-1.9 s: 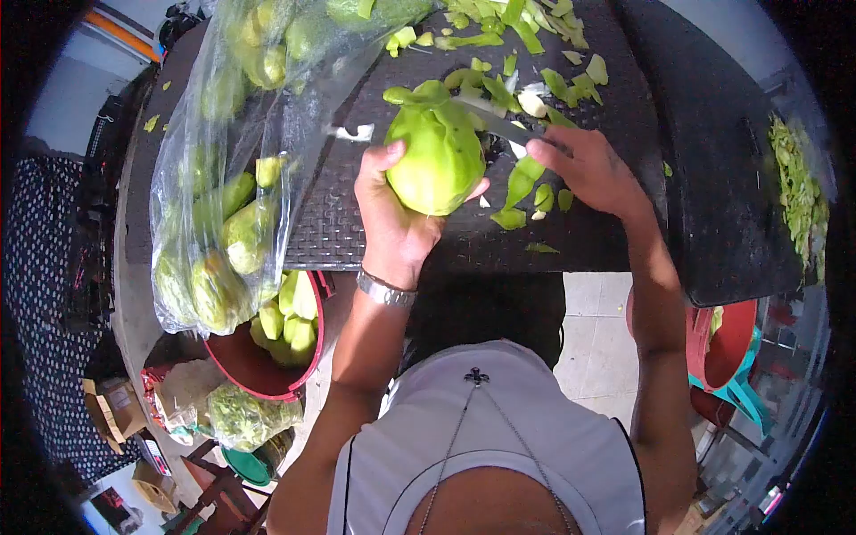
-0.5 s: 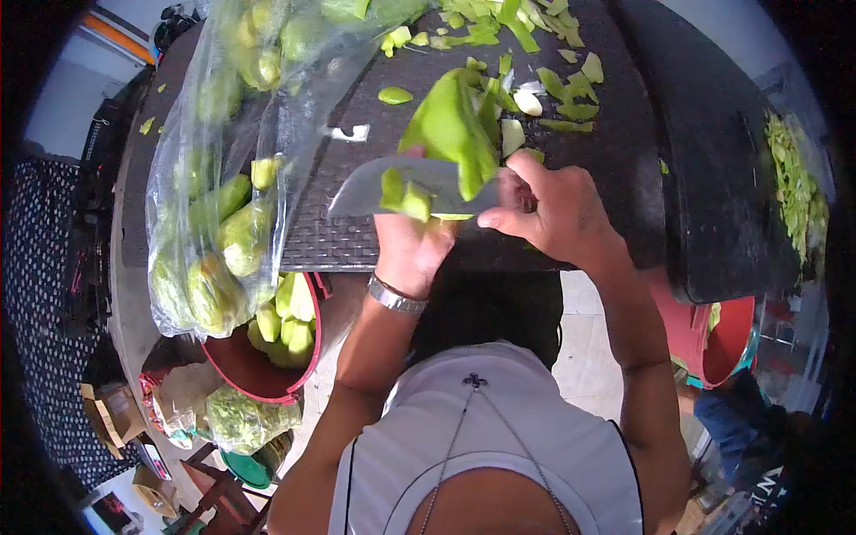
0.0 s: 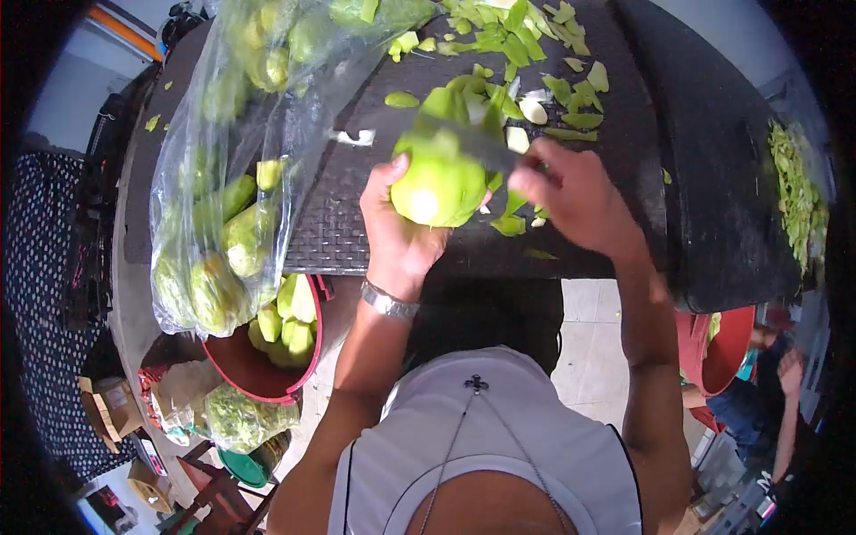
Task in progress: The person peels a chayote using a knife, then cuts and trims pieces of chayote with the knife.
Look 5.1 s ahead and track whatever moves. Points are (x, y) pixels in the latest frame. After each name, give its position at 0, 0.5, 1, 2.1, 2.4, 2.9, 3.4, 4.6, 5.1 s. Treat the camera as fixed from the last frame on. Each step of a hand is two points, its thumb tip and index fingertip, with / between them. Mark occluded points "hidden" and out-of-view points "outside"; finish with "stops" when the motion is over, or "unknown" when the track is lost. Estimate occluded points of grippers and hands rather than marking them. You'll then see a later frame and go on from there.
large knife with red handle: (475, 144) (473, 144) (493, 89) (454, 201) (436, 236) (452, 182) (433, 201) (543, 82) (433, 228)
green chayote: (439, 167) (444, 200) (436, 166) (448, 151) (459, 155) (456, 155) (456, 147) (443, 166) (444, 158)
left hand: (396, 156)/(439, 132) (392, 182)/(439, 155) (378, 148)/(419, 124) (385, 177)/(433, 159) (475, 236)/(451, 186) (418, 185)/(444, 155) (418, 187)/(438, 156) (393, 145)/(449, 130) (392, 146)/(453, 136)
right hand: (509, 177)/(531, 176) (513, 176)/(534, 152) (534, 125)/(557, 139) (501, 238)/(535, 201) (497, 254)/(523, 209) (507, 199)/(534, 173) (495, 220)/(518, 184) (569, 104)/(534, 153) (472, 260)/(518, 215)

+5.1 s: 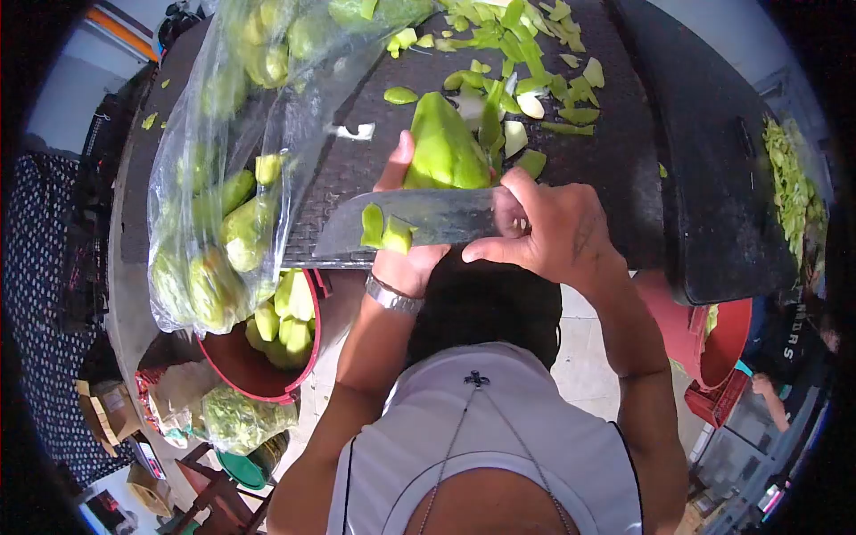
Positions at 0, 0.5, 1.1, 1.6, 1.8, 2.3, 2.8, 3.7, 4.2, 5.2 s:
large knife with red handle: (435, 218) (437, 229) (437, 232) (456, 192) (435, 221) (464, 186) (521, 93) (441, 231) (504, 105) (437, 209)
green chayote: (444, 150) (451, 157) (456, 151) (443, 146) (453, 147) (456, 149) (448, 175) (466, 150) (459, 188) (471, 161)
left hand: (393, 137)/(453, 129) (404, 137)/(456, 129) (402, 138)/(460, 131) (387, 146)/(438, 136) (400, 147)/(458, 132) (409, 174)/(440, 153) (386, 161)/(443, 136) (410, 170)/(451, 139) (424, 182)/(459, 142) (427, 170)/(471, 147)
right hand: (474, 250)/(518, 205) (479, 256)/(517, 207) (489, 247)/(521, 195) (501, 222)/(525, 174) (495, 234)/(517, 187) (511, 206)/(538, 178) (543, 111)/(558, 121) (496, 252)/(531, 206) (541, 145)/(568, 136) (492, 236)/(533, 197)

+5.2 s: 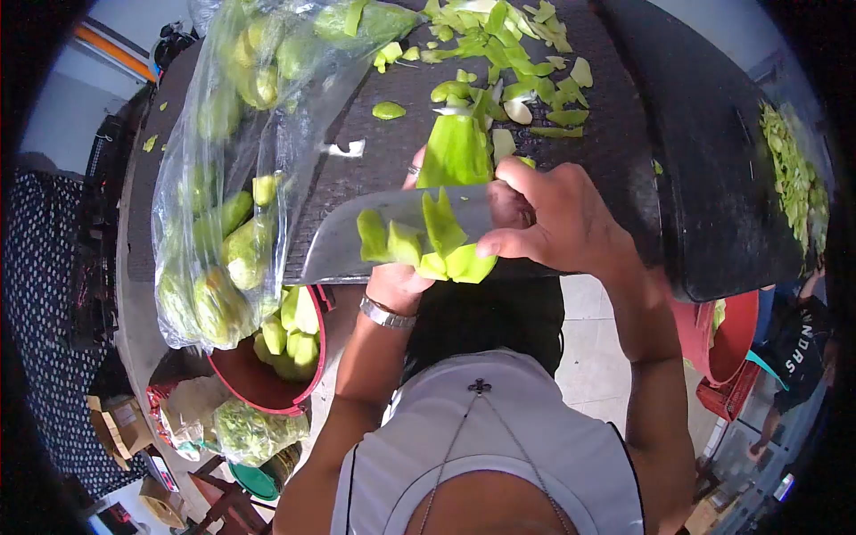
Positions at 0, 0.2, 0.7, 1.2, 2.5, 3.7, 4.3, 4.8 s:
large knife with red handle: (421, 225) (481, 122) (459, 140) (425, 241) (465, 185) (453, 216) (449, 213) (444, 213)
green chayote: (455, 174) (448, 211) (431, 184) (453, 169) (448, 207) (432, 187) (438, 200) (438, 207)
left hand: (409, 187)/(456, 160) (404, 214)/(450, 161) (374, 150)/(426, 132) (412, 164)/(472, 148) (378, 182)/(437, 158) (377, 138)/(424, 132) (386, 144)/(412, 144) (389, 154)/(409, 151)
right hand: (475, 249)/(517, 206) (510, 158)/(543, 147) (499, 189)/(528, 186) (468, 268)/(515, 223) (503, 223)/(538, 198) (489, 269)/(485, 235) (478, 263)/(470, 239) (468, 255)/(457, 216)

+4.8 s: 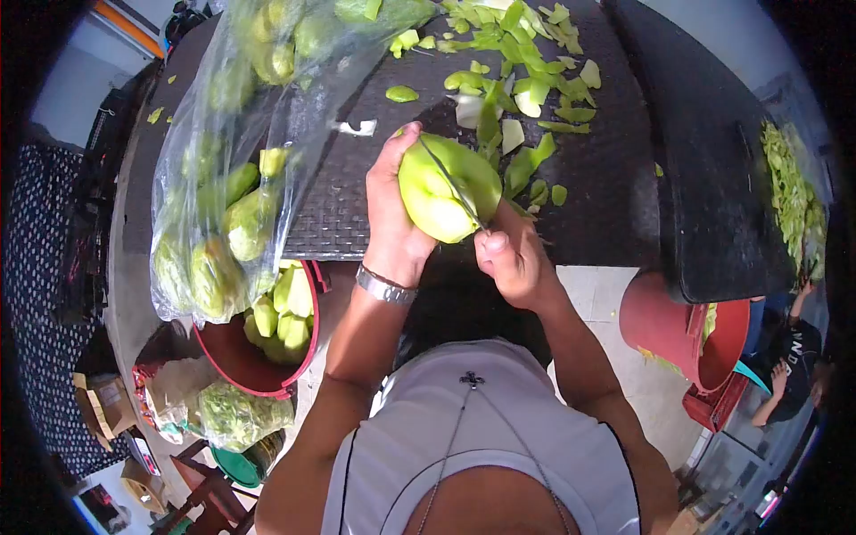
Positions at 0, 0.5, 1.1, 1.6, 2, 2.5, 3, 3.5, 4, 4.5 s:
large knife with red handle: (455, 190) (446, 174) (451, 162) (487, 199) (476, 182) (460, 157) (460, 153) (464, 197) (465, 190) (466, 171)
green chayote: (448, 186) (436, 182) (436, 172) (458, 198) (453, 184) (455, 171) (455, 172) (449, 195) (452, 191) (446, 185)
left hand: (405, 130)/(424, 130) (367, 130)/(392, 118) (361, 127)/(382, 113) (457, 226)/(487, 152) (453, 216)/(458, 144) (476, 207)/(435, 137) (479, 203)/(429, 137) (455, 230)/(446, 152) (467, 224)/(436, 158) (427, 214)/(443, 139)
right hand: (478, 231)/(466, 195) (478, 214)/(453, 199) (488, 202)/(489, 218) (498, 206)/(505, 204) (500, 201)/(508, 195) (506, 162)/(526, 145) (502, 163)/(501, 148) (503, 218)/(515, 206) (499, 206)/(519, 186) (498, 193)/(507, 158)

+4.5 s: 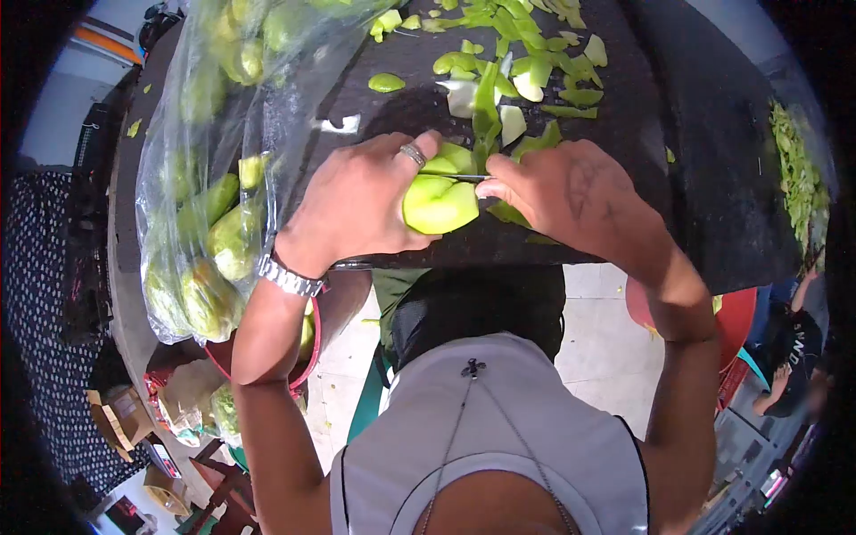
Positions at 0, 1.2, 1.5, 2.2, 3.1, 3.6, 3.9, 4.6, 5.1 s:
large knife with red handle: (461, 177) (460, 194) (436, 182) (456, 175) (498, 165) (502, 164) (488, 171) (477, 132) (590, 100)
green chayote: (440, 191) (435, 197) (423, 191) (445, 182) (470, 174) (477, 169) (477, 178) (448, 206) (389, 182)
left hand: (421, 223)/(434, 139) (427, 245)/(428, 160) (429, 237)/(416, 155) (429, 225)/(445, 134) (469, 211)/(492, 126) (469, 196)/(495, 119) (466, 203)/(500, 127) (477, 208)/(466, 134) (408, 206)/(365, 145)
right hand: (499, 202)/(509, 162) (492, 206)/(503, 181) (469, 188)/(472, 147) (497, 190)/(503, 164) (542, 187)/(571, 170) (523, 175)/(547, 164) (517, 191)/(528, 167) (517, 178)/(524, 178) (582, 175)/(573, 171)

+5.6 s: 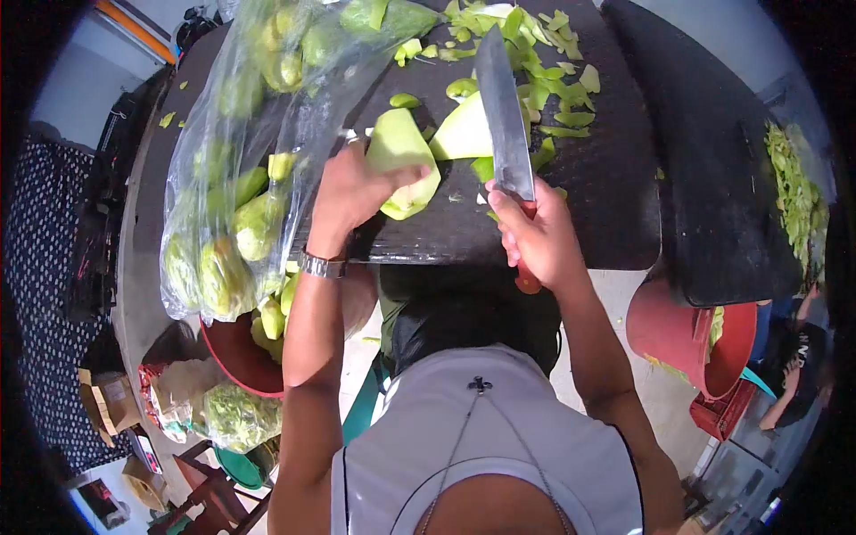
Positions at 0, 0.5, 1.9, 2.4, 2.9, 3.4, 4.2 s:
large knife with red handle: (508, 140) (585, 150) (457, 132) (420, 192) (442, 191) (415, 131) (562, 106)
green chayote: (404, 160) (424, 158) (419, 137) (432, 140) (414, 137) (400, 170) (371, 126)
left hand: (418, 172)/(380, 151) (420, 111)/(415, 102) (400, 112)/(424, 94) (397, 117)/(435, 115) (382, 116)/(411, 108) (376, 138)/(397, 113) (322, 110)/(345, 94)
right hand: (495, 196)/(493, 194) (570, 215)/(568, 212) (498, 201)/(530, 156) (450, 238)/(505, 132) (477, 231)/(520, 128) (450, 195)/(478, 145) (573, 126)/(547, 146)

